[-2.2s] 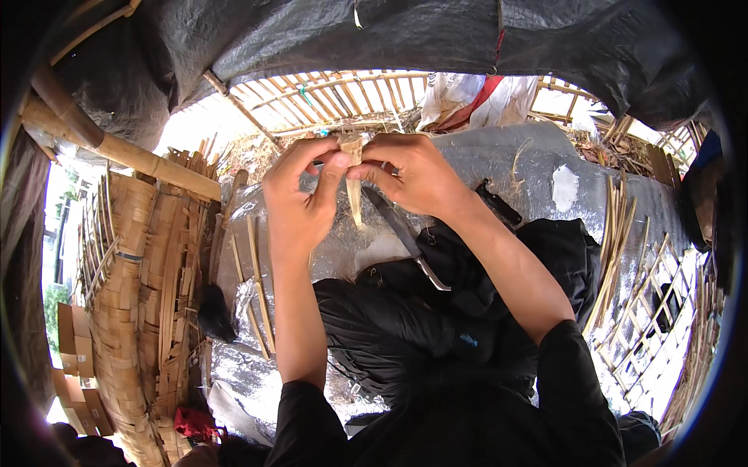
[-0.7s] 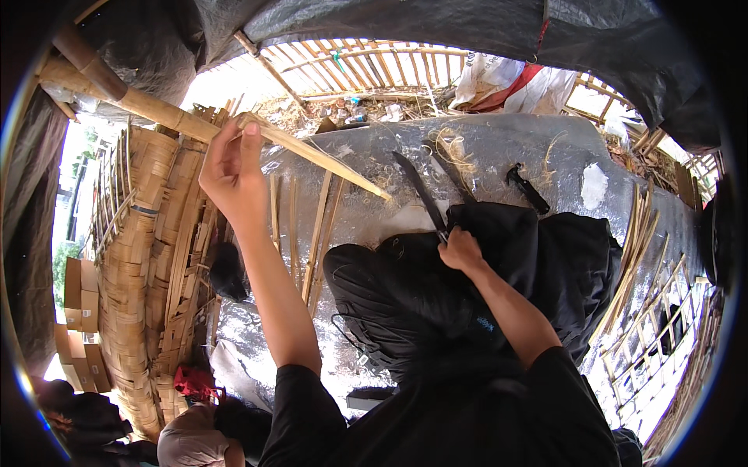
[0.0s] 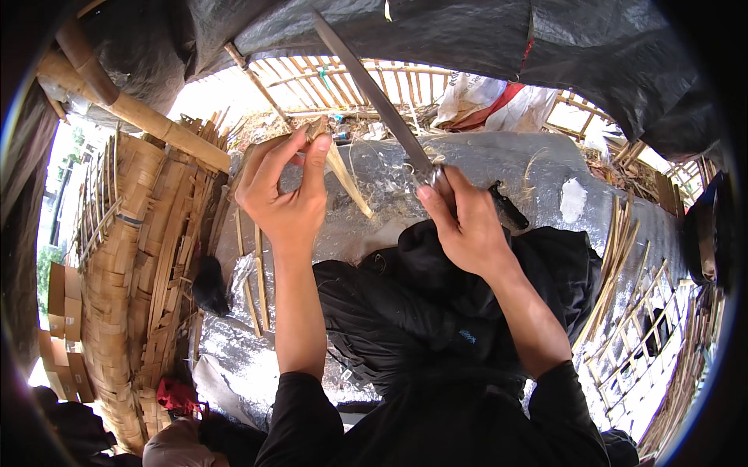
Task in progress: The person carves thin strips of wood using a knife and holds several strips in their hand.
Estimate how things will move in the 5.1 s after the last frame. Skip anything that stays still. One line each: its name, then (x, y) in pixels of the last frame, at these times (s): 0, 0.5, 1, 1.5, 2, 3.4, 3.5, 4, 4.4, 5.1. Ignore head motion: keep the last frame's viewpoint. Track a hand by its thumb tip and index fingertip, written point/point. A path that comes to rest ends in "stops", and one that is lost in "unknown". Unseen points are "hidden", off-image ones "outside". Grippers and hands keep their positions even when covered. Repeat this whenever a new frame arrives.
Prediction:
long pale bamboo strip: (345, 175) (352, 171) (347, 169) (335, 167) (328, 163) (311, 124) (287, 128) (314, 137) (317, 127) (320, 140)
long-bladed knife: (392, 119) (332, 95) (318, 102) (309, 106) (312, 117) (289, 87) (263, 94) (293, 101) (322, 102) (334, 139)
left hand: (325, 140)/(306, 128) (336, 138)/(322, 124) (328, 135)/(313, 121) (312, 136)/(299, 128) (293, 126)/(286, 123) (196, 55)/(160, 38) outside (285, 110)/(269, 95) (295, 99)/(293, 88) (305, 40)/(309, 46)
right hand: (426, 195)/(437, 188) (388, 183)/(382, 124) (372, 184)/(364, 129) (358, 191)/(355, 126) (373, 217)/(371, 156) (341, 158)/(339, 109) (318, 160)/(319, 119) (347, 168)/(346, 125) (352, 154)/(353, 114) (361, 180)/(358, 139)

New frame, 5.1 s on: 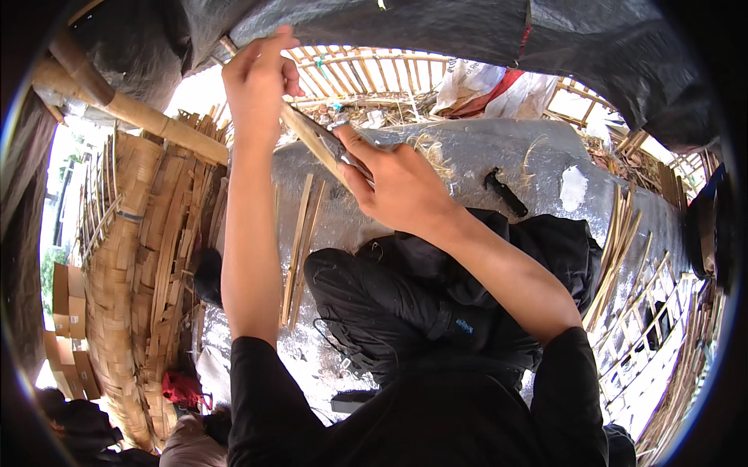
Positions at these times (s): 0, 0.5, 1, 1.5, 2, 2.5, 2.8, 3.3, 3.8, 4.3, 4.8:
long pale bamboo strip: (304, 133) (314, 133) (320, 125) (331, 137) (323, 144) (328, 143) (327, 143) (315, 157) (319, 156) (320, 156) (313, 148)
long-bladed knife: (318, 131) (327, 120) (339, 136) (349, 148) (350, 152) (359, 166) (367, 177) (355, 188) (359, 189) (366, 188) (355, 184)
left hand: (283, 36)/(291, 41) (272, 29)/(285, 34) (282, 17)/(295, 28) (299, 39)/(295, 73) (286, 49)/(287, 72) (287, 55)/(292, 74) (286, 55)/(290, 71) (266, 96)/(280, 107) (277, 91)/(286, 119) (281, 92)/(293, 118) (239, 92)/(272, 84)
right hand: (346, 170)/(342, 130) (358, 161)/(351, 123) (365, 175)/(364, 139) (354, 175)/(378, 179) (358, 182)/(381, 201) (370, 195)/(390, 203) (386, 207)/(404, 202) (372, 220)/(390, 220) (374, 213)/(393, 217) (389, 217)/(405, 211) (368, 217)/(390, 232)

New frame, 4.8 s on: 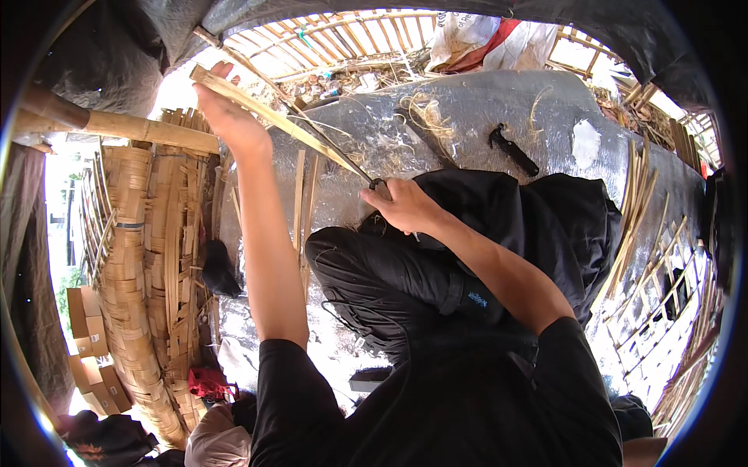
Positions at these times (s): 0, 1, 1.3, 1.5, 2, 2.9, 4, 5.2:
long pale bamboo strip: (290, 127) (275, 139) (301, 99) (308, 78) (363, 51) (404, 70) (391, 70) (370, 46)
long-bladed knife: (346, 158) (350, 114) (309, 79) (308, 64) (373, 37) (412, 79) (384, 59) (387, 22)
left hand: (197, 86)/(234, 67) (200, 103)/(182, 87) (251, 84)/(231, 73) (263, 55)/(255, 47) (332, 15)/(323, 8) (360, 4)/outside (336, 10)/(321, 4) (339, 15)/(328, 7)
right hand: (363, 192)/(391, 204) (368, 160)/(388, 186) (333, 140)/(355, 157) (327, 116)/(367, 148) (392, 98)/(411, 135) (431, 137)/(437, 154) (405, 112)/(417, 139) (406, 71)/(416, 123)

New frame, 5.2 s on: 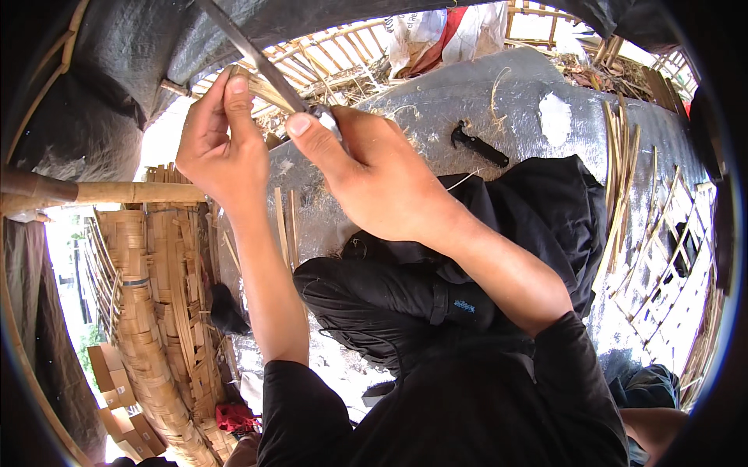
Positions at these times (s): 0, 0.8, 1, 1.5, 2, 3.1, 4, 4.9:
long pale bamboo strip: (278, 99) (315, 123) (325, 120) (317, 124) (309, 121) (304, 131) (296, 135) (272, 168)
long-bladed knife: (275, 79) (322, 117) (339, 126) (329, 130) (324, 123) (374, 175) (393, 171) (392, 168)
left hand: (240, 82)/(232, 74) (242, 89)/(233, 78) (247, 74)/(238, 66) (232, 82)/(223, 75) (226, 88)/(218, 80) (198, 106)/(188, 108) (188, 118)/(179, 117) (134, 168)/(164, 159)
right hand: (296, 127)/(335, 164) (354, 169)/(374, 182) (370, 183)/(378, 193) (369, 194)/(389, 204) (357, 175)/(374, 190) (381, 196)/(393, 210) (405, 201)/(415, 211) (402, 188)/(416, 217)

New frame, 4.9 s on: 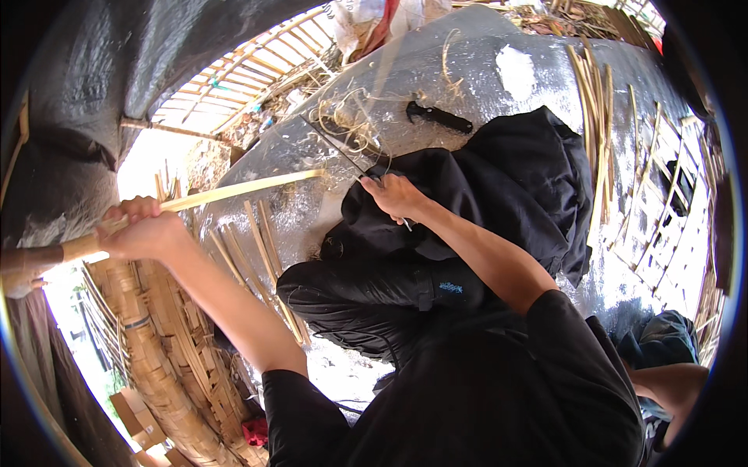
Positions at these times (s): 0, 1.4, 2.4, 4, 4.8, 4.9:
long pale bamboo strip: (220, 194) (223, 213) (219, 206) (223, 227) (226, 217) (226, 216)
long-bladed knife: (348, 160) (284, 205) (321, 170) (279, 203) (290, 207) (284, 208)
left hand: (95, 231)/(118, 214) (121, 279)/(146, 251) (106, 259)/(136, 235) (125, 263)/(140, 244) (119, 278)/(141, 260) (119, 271)/(142, 256)
right hand: (363, 179)/(385, 205) (297, 219)/(320, 216) (329, 183)/(351, 200) (313, 221)/(334, 223) (332, 228)/(352, 225) (337, 226)/(356, 223)

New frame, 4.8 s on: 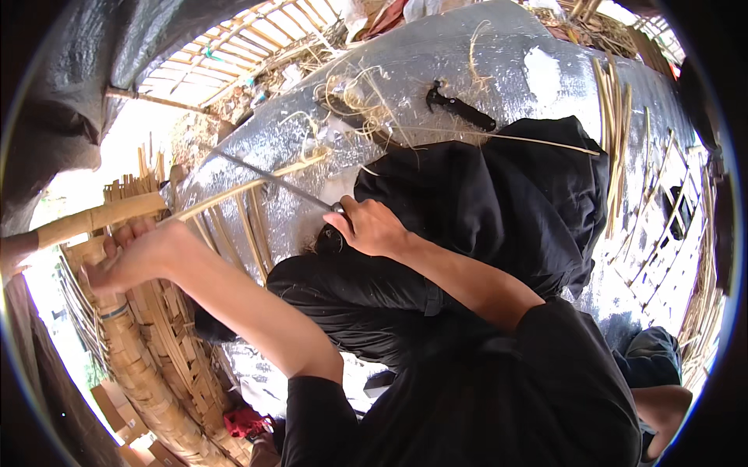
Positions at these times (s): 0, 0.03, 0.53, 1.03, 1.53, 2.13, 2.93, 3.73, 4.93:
long pale bamboo strip: (219, 198) (218, 197) (217, 191) (224, 215) (230, 235) (241, 230) (224, 254) (236, 249) (237, 234)
long-bladed knife: (290, 188) (283, 189) (345, 166) (348, 172) (329, 167) (360, 176) (363, 180) (297, 225) (290, 222)
left hand: (89, 272)/(115, 249) (89, 264)/(115, 243) (93, 245)/(110, 221) (96, 302)/(108, 273) (105, 324)/(139, 297) (117, 322)/(147, 297) (124, 383)/(140, 357) (129, 344)/(161, 305) (120, 334)/(149, 294)
right hand: (337, 217)/(358, 214) (342, 214)/(361, 213) (368, 198)/(385, 208) (374, 198)/(393, 203) (361, 202)/(379, 215) (378, 209)/(401, 214) (393, 214)/(411, 217) (334, 260)/(353, 258) (335, 251)/(354, 245)

